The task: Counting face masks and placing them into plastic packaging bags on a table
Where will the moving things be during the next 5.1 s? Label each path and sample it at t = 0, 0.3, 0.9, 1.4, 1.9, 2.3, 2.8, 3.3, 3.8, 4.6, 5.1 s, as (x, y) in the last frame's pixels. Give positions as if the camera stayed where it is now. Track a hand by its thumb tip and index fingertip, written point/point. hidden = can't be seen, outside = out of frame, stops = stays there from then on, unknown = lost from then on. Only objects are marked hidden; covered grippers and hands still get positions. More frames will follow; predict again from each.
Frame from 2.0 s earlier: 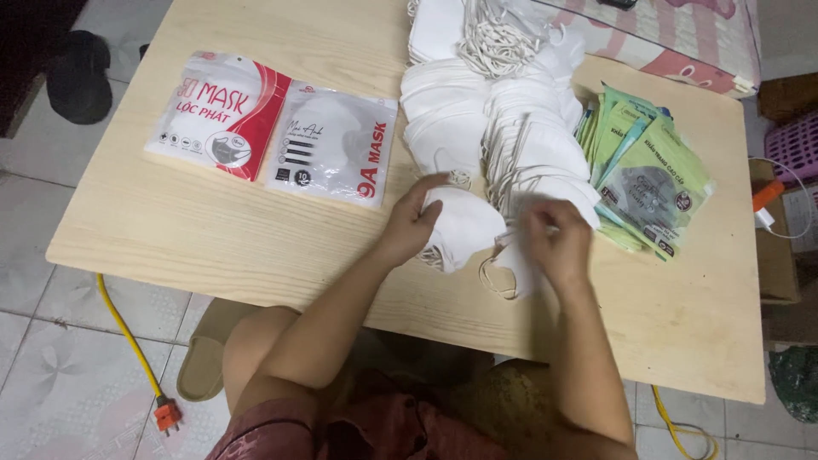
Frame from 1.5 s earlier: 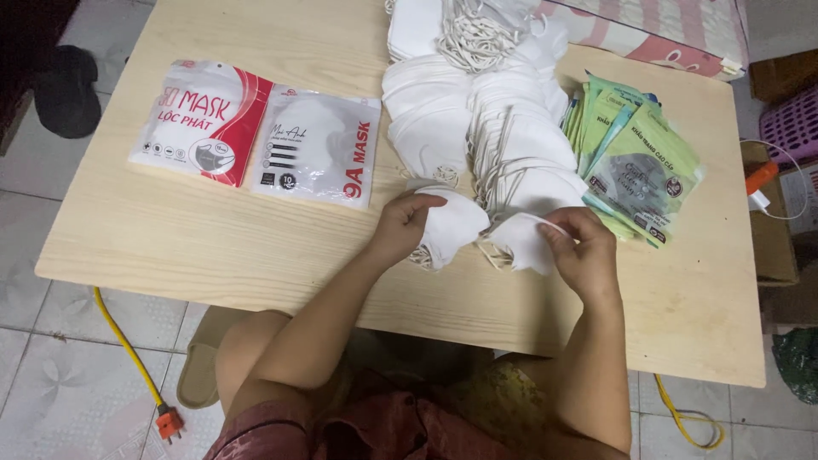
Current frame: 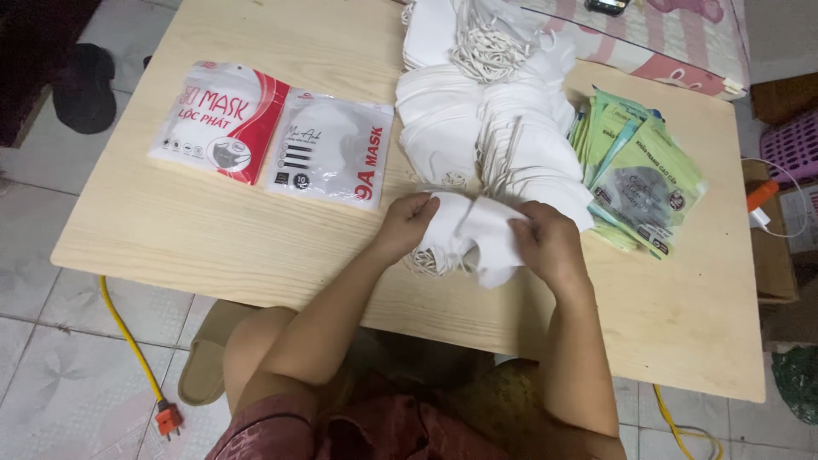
white face mask: (492, 234) (467, 234) (459, 223) hidden hidden hidden hidden hidden hidden hidden hidden
white face mask: (498, 270) (498, 270) (498, 270) (504, 252) (495, 279) (452, 230) (457, 224) hidden hidden hidden hidden
white face mask: hidden hidden hidden hidden hidden (552, 211) (544, 205) (541, 218) (486, 235) (464, 227) (461, 233)
left hand: (433, 199)/(441, 212) (440, 197)/(445, 216) (434, 198)/(441, 211) (427, 197)/(435, 200) (430, 198)/(436, 199) (431, 195)/(443, 184) (427, 196)/(439, 181) (434, 203)/(447, 195) (433, 186)/(448, 191) (432, 195)/(439, 191) (442, 200)/(451, 193)
right hand: (516, 222)/(517, 210) (481, 221)/(485, 201) (500, 199)/(508, 195) (518, 259)/(539, 227) (504, 260)/(500, 246) (454, 202)/(453, 192) (529, 207)/(552, 185) (560, 210)/(568, 203) (514, 224)/(527, 207) (494, 211)/(499, 209) (483, 215)/(489, 211)

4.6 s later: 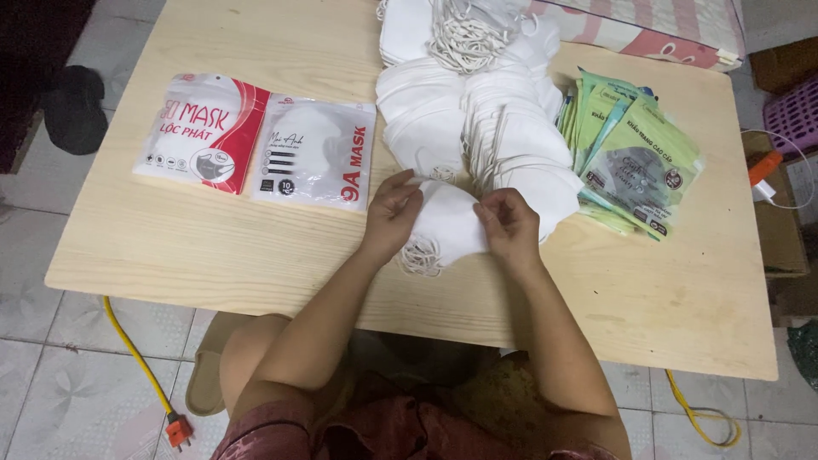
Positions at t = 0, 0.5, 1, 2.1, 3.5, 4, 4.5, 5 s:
white face mask: hidden (543, 197) (534, 197) (455, 227) hidden hidden hidden hidden
white face mask: hidden hidden hidden (546, 190) (452, 232) (450, 229) (446, 224) hidden
white face mask: hidden hidden hidden hidden (540, 193) (540, 193) (526, 197) (482, 219)
left hand: (417, 192)/(424, 187) (427, 197)/(435, 189) (415, 190)/(421, 185) (428, 196)/(440, 192) (420, 190)/(431, 187) (424, 195)/(435, 192) (419, 195)/(428, 195) (420, 201)/(431, 177)
right hand: (480, 204)/(485, 202) (470, 209)/(475, 205) (534, 200)/(557, 173) (499, 194)/(507, 181) (474, 217)/(475, 211) (476, 210)/(478, 202) (542, 200)/(561, 181) (510, 203)/(519, 196)

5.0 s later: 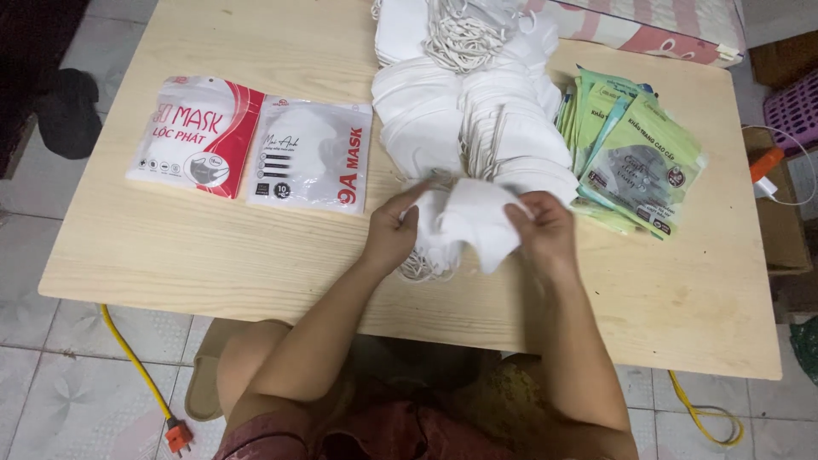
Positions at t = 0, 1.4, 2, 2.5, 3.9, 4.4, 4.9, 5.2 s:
white face mask: (479, 221) (440, 224) hidden hidden hidden hidden hidden hidden
white face mask: (537, 183) (515, 224) (452, 235) (458, 234) hidden hidden hidden hidden
white face mask: hidden hidden hidden hidden (535, 188) (518, 191) (520, 189) (451, 237)
left hand: (416, 203)/(428, 179) (423, 196)/(429, 186) (424, 198)/(442, 198) (415, 196)/(431, 204) (423, 199)/(436, 199) (424, 206)/(429, 191) (415, 208)/(430, 199) (436, 209)/(436, 202)
right hand: (508, 204)/(517, 198) (551, 204)/(563, 193) (482, 216)/(492, 212) (493, 215)/(501, 209) (475, 222)/(478, 214) (525, 194)/(562, 148) (547, 185)/(558, 180) (467, 225)/(471, 216)

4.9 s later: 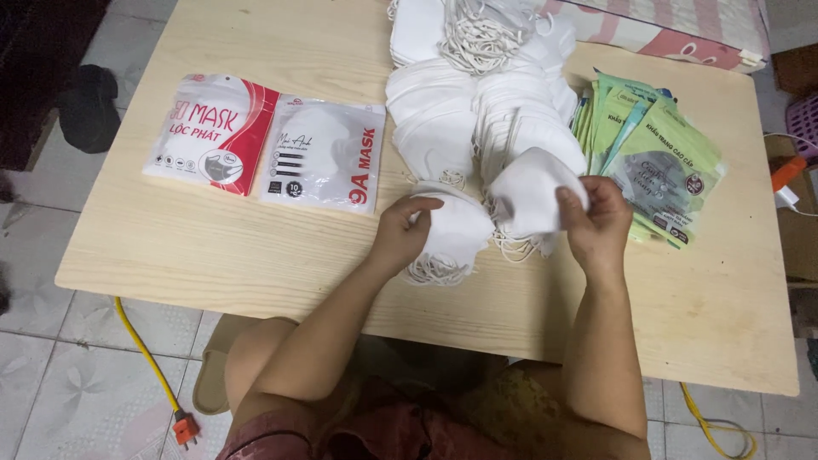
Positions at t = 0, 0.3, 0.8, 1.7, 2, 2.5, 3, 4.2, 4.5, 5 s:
white face mask: (534, 193) (463, 240) (455, 240) hidden hidden hidden hidden hidden hidden hidden
white face mask: hidden (546, 196) (534, 198) (470, 238) (465, 240) (464, 235) hidden hidden hidden hidden
white face mask: hidden hidden hidden (544, 194) (544, 194) (530, 196) (527, 196) (460, 239) hidden hidden
white face mask: hidden hidden hidden hidden hidden hidden hidden (543, 194) (531, 197) (529, 205)
left hand: (426, 210)/(442, 202) (449, 211)/(448, 204) (431, 205)/(436, 202) (431, 198)/(451, 200) (440, 205)/(457, 201) (432, 205)/(445, 202) (429, 204)/(441, 201) (435, 204)/(444, 203) (430, 202)/(441, 203) (433, 215)/(439, 186)
right hand: (562, 190)/(573, 185) (479, 228)/(483, 220) (541, 206)/(577, 166) (494, 224)/(500, 220) (486, 229)/(490, 223) (534, 203)/(562, 171) (537, 205)/(558, 179) (491, 216)/(498, 211) (533, 208)/(569, 173) (558, 195)/(565, 191)

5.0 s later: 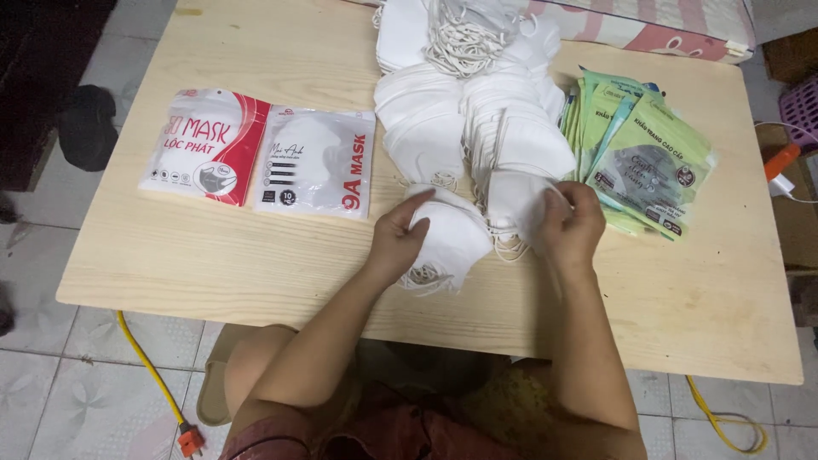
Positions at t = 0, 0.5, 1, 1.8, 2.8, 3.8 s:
white face mask: (520, 204) (450, 245) (451, 243) hidden hidden hidden
white face mask: hidden (533, 198) (518, 197) (462, 239) hidden hidden
white face mask: hidden hidden hidden (550, 205) (459, 242) (456, 244)
left hand: (425, 219)/(430, 189) (428, 213)/(434, 206) (424, 209)/(428, 208) (418, 209)/(431, 211) (415, 206)/(428, 213) (431, 216)/(440, 218)
right hand: (548, 194)/(555, 190) (472, 228)/(474, 223) (531, 204)/(556, 173) (491, 222)/(496, 209) (492, 222)/(495, 214) (540, 165)/(572, 136)

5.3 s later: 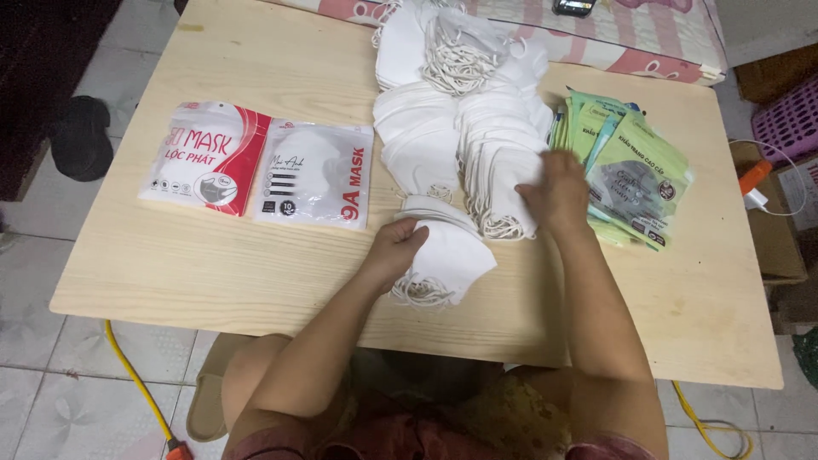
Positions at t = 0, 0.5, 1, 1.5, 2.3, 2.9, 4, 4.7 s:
white face mask: (518, 185) (522, 195) (515, 224) (452, 259) (455, 255) hidden hidden hidden
white face mask: hidden hidden hidden (529, 188) (512, 204) (461, 260) hidden hidden
white face mask: hidden hidden hidden hidden hidden (527, 181) (453, 258) (456, 254)
right hand: (522, 190)/(542, 155) (529, 205)/(545, 181) (536, 210)/(539, 203) (470, 240)/(472, 237) (533, 200)/(543, 195) (478, 237)/(483, 228) (472, 236)/(474, 228) (517, 210)/(561, 164)

